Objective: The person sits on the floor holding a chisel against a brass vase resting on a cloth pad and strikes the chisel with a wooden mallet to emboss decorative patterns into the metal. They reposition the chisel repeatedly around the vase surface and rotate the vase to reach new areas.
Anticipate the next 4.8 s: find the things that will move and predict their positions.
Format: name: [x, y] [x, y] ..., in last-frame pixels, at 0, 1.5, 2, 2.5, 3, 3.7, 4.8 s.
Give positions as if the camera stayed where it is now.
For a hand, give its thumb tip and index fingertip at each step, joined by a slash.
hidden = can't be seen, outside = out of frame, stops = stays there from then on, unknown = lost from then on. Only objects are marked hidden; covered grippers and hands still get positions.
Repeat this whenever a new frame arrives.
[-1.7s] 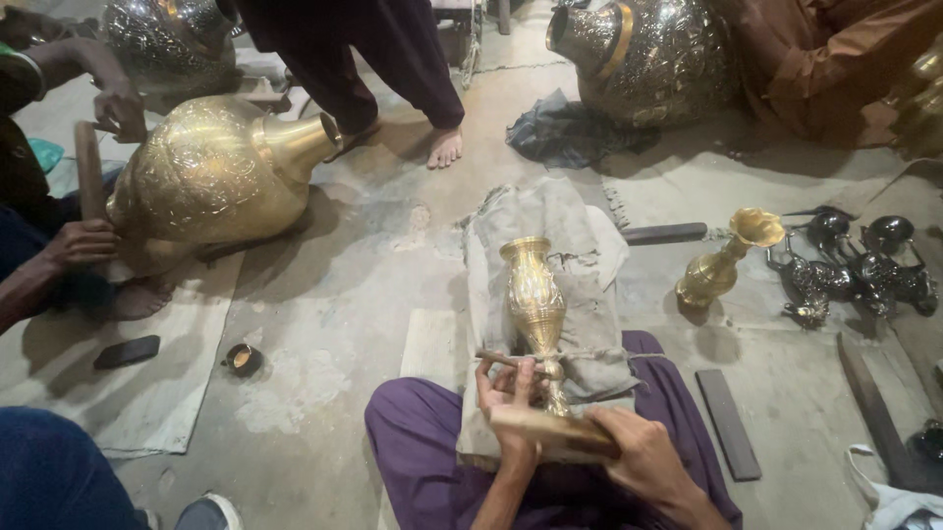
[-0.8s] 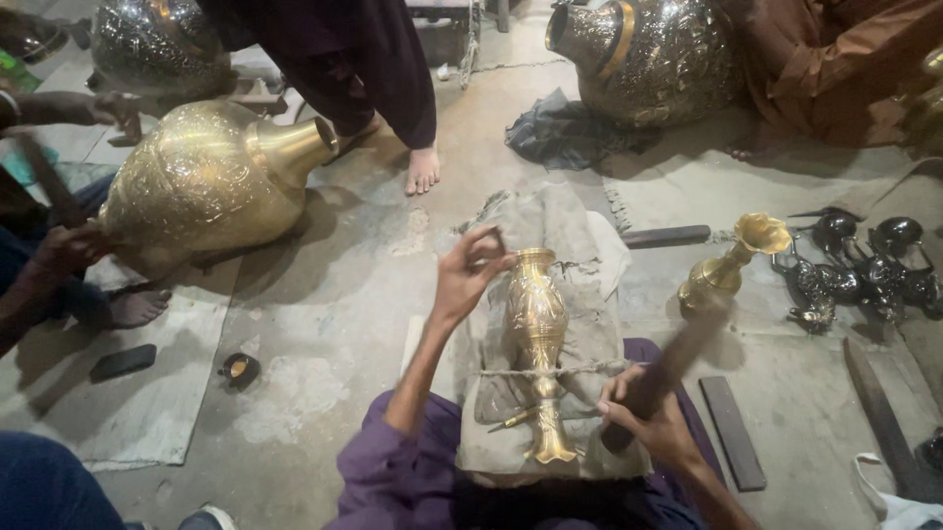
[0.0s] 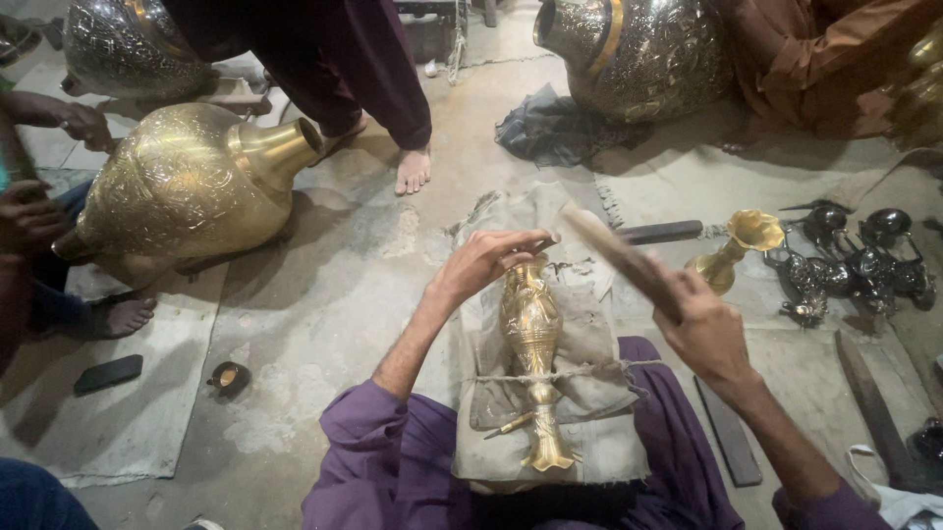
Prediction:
wooden mallet stick: [631, 268] [635, 232] [632, 229] [629, 236] [628, 237] [636, 250] [629, 259]
small metal chisel: [542, 244] [530, 240] [523, 239] [526, 241] [519, 241] [533, 239] [524, 236]
left hand: [533, 263]/[548, 235] [529, 256]/[537, 222] [527, 254]/[525, 223] [528, 255]/[531, 222] [527, 254]/[523, 221] [532, 255]/[533, 220] [531, 248]/[529, 211]
right hand: [654, 310]/[654, 254] [675, 267]/[650, 218] [670, 259]/[645, 210] [666, 264]/[640, 219] [659, 263]/[638, 215] [671, 269]/[647, 219] [664, 288]/[647, 242]

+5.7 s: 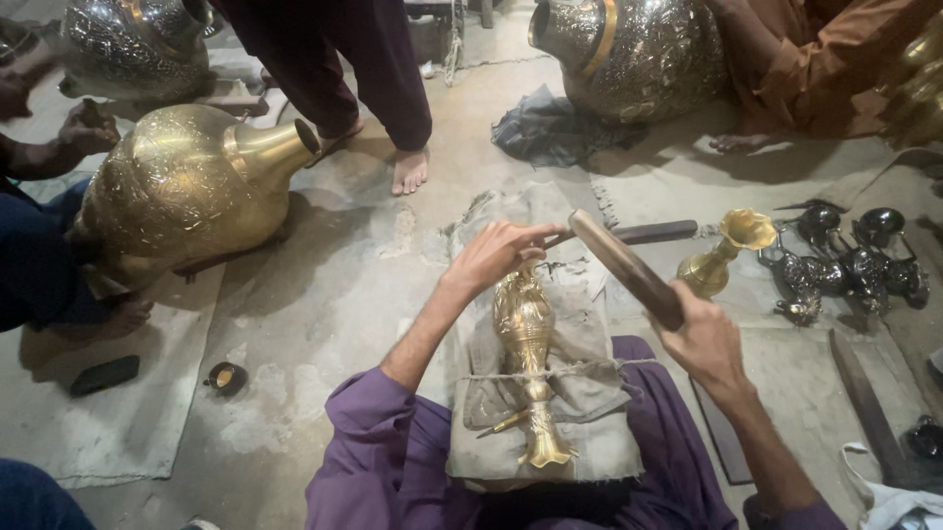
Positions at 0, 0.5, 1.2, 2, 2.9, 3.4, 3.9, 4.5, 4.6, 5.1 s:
wooden mallet stick: [634, 275] [632, 264] [665, 253] [664, 253] [627, 270] [646, 261] [642, 258] [646, 246] [638, 268] [670, 362]
small metal chisel: [554, 241] [548, 239] [545, 235] [541, 236] [543, 233] [543, 235] [537, 235] [537, 233] [527, 234] [377, 425]
left hand: [547, 258]/[566, 223] [541, 256]/[556, 220] [537, 256]/[548, 220] [534, 255]/[545, 220] [540, 252]/[549, 219] [536, 251]/[547, 218] [538, 250]/[539, 215] [540, 247]/[543, 212] [533, 247]/[538, 213] [382, 402]/[387, 399]
right hand: [646, 316]/[663, 289] [656, 303]/[665, 276] [653, 286]/[669, 260] [655, 285]/[670, 263] [637, 304]/[644, 257] [673, 290]/[653, 236] [668, 286]/[647, 233] [651, 288]/[664, 228] [667, 304]/[653, 250] [633, 384]/[646, 346]

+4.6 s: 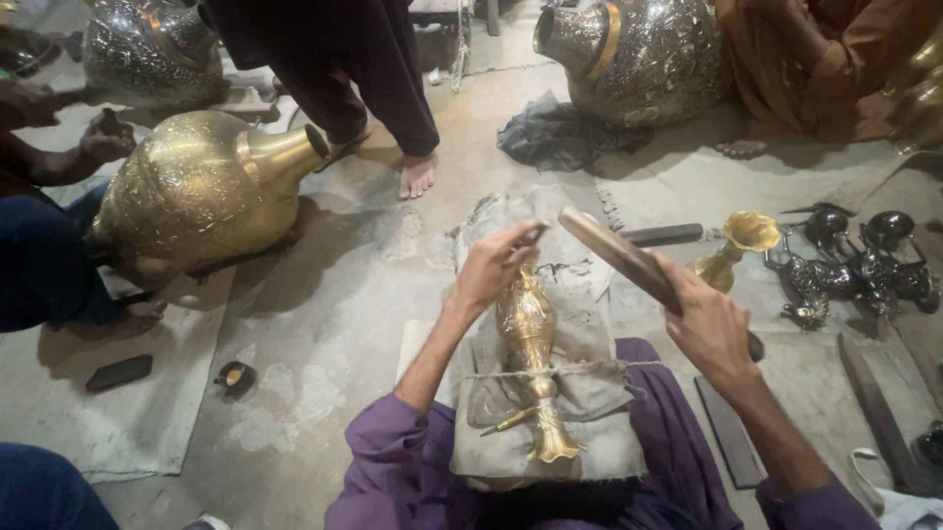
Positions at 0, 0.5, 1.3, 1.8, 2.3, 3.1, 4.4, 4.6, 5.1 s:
wooden mallet stick: [642, 271] [674, 365] [602, 503] [612, 528] [612, 528] [612, 528] hidden hidden hidden
small metal chisel: [532, 237] [382, 425] [397, 413] hidden hidden hidden hidden hidden [450, 427]
small embossed brass vase: [528, 328] [528, 328] [528, 328] [528, 328] [528, 328] [528, 328] [551, 326] [550, 330] [549, 340]
grey cloth-covered pad: [541, 337] [541, 337] [541, 337] [541, 337] [541, 337] [541, 337] [553, 338] [553, 342] [560, 351]
left hand: [538, 250]/[543, 216] [387, 402]/[393, 401] [410, 405]/[414, 395] [497, 441]/[504, 430] [509, 409]/[509, 387] [473, 426]/[480, 410] [527, 385]/[547, 403] [521, 390]/[541, 405] [450, 403]/[480, 428]
right hand: [672, 307]/[657, 253] [638, 387]/[651, 350] outside/[615, 474] [624, 502]/[617, 486] [614, 484]/[608, 468] [627, 449]/[625, 408] [646, 378]/[624, 389] [662, 396]/[674, 369] [571, 486]/[559, 471]

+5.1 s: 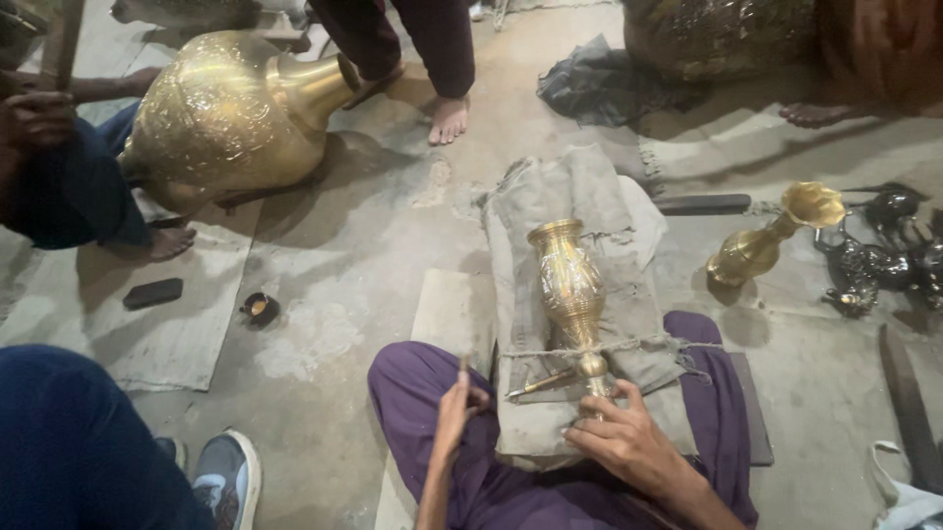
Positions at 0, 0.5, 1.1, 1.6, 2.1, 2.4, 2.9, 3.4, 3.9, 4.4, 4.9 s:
wooden mallet stick: hidden hidden hidden hidden hidden [679, 516] [761, 521] [723, 357] [682, 333] [677, 331] [661, 329]
small metal chisel: [463, 377] [436, 320] [322, 343] [204, 366] [383, 245] [512, 243] [568, 240] [589, 259] [597, 271] [593, 268] [605, 283]
left hand: [465, 354]/[492, 381] [448, 323]/[445, 303] [400, 316]/[410, 310] [202, 343]/[191, 322] [395, 233]/[404, 230] [514, 257]/[515, 215] [568, 273]/[574, 218] [577, 291]/[593, 249] [577, 295]/[603, 257] [574, 295]/[598, 258] [578, 305]/[612, 271]
right hand: [577, 444]/[566, 429] [578, 471]/[571, 445] [646, 501]/[641, 480] [632, 466]/[621, 442] [622, 488]/[619, 463] [689, 520]/[676, 478] outside/[739, 474] [683, 392]/[710, 351] [667, 382]/[699, 336] [668, 381]/[697, 333] [660, 376]/[678, 320]

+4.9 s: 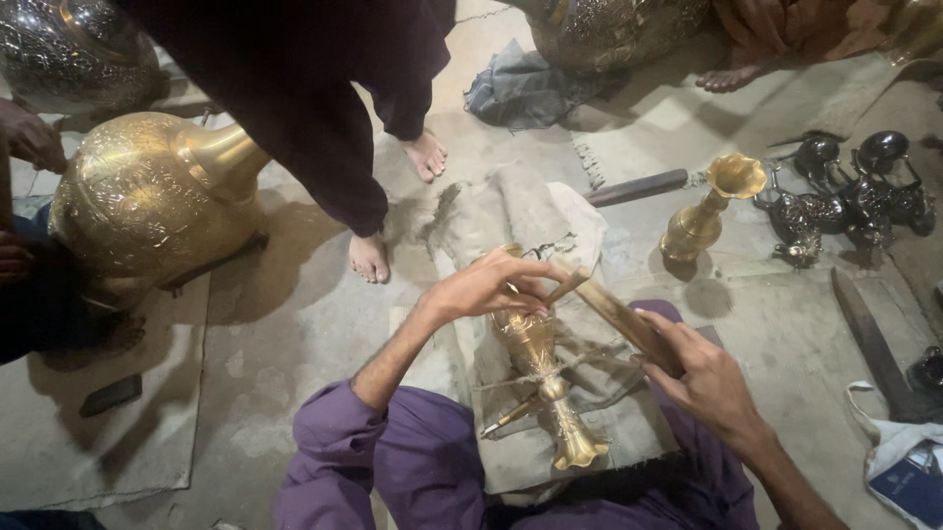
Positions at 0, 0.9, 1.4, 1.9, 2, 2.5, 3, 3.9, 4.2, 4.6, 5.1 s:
wooden mallet stick: [626, 324] [669, 313] [672, 308] [689, 307] [675, 304] [678, 308] [696, 301] [672, 294] [663, 288] [707, 269] [708, 274]
right hand: [638, 365]/[644, 308] [683, 347]/[697, 290] [697, 355]/[699, 286] [690, 344]/[690, 280] [693, 335]/[698, 279] [700, 348]/[697, 282] [691, 341]/[690, 273] [692, 340]/[693, 271] [687, 339]/[691, 269] [699, 324]/[700, 259] [699, 321]/[694, 262]

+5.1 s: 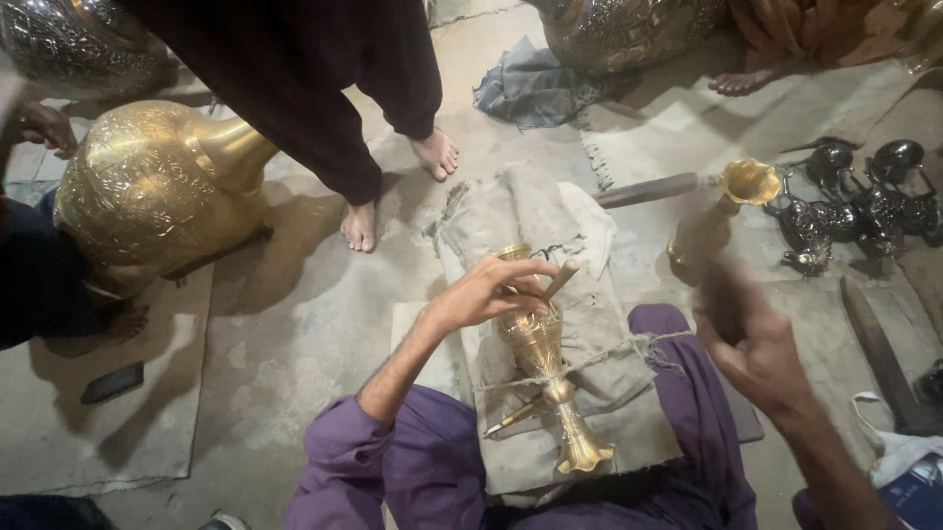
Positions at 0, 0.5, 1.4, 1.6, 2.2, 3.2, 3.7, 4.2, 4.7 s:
wooden mallet stick: [716, 280] [673, 280] [675, 290] [676, 295] [680, 291] [688, 281] [689, 282] [687, 278] [718, 251]
right hand: [706, 326]/[703, 267] [703, 331]/[697, 263] [703, 320]/[701, 269] [700, 319]/[704, 275] [716, 326]/[703, 274] [702, 307]/[701, 255] [706, 304]/[698, 251] [714, 322]/[704, 255] [693, 298]/[699, 248]

